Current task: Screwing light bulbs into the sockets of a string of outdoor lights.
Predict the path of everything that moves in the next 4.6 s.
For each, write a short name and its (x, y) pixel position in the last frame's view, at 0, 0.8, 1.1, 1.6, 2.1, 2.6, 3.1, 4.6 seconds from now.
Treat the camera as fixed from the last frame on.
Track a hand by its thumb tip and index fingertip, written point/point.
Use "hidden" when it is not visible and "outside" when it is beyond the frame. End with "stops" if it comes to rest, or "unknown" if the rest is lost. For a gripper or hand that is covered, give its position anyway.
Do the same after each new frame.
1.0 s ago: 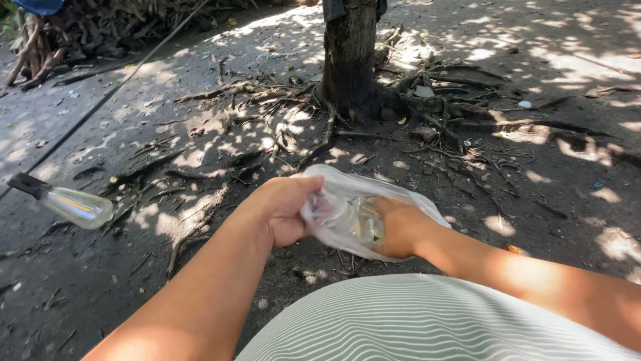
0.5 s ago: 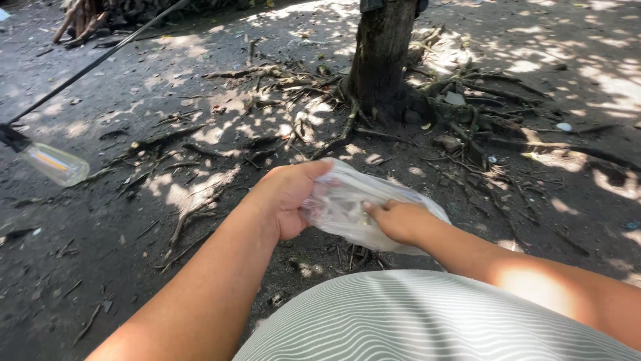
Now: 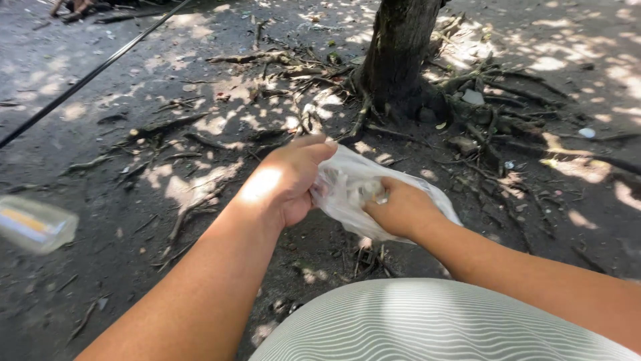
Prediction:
translucent white plastic bag: (356, 199) (309, 96) (305, 86) (341, 112) (336, 85) (349, 90) (334, 99) (345, 88)
clear filament light bulb: (371, 192) (352, 74) (329, 37) outside (346, 1) (347, 16) (345, 14) (339, 14)
left hand: (331, 140)/(330, 137) (299, 8)/outside outside/(256, 4) outside/(300, 1) outside outside/(332, 1) outside/(324, 13) outside/(326, 8)
right hand: (366, 207)/(383, 185) (354, 57)/(356, 81) (339, 33)/(336, 40) (330, 13)/outside (341, 20)/(358, 13) (363, 0)/(365, 45) (347, 12)/(345, 28) (358, 2)/(341, 34)

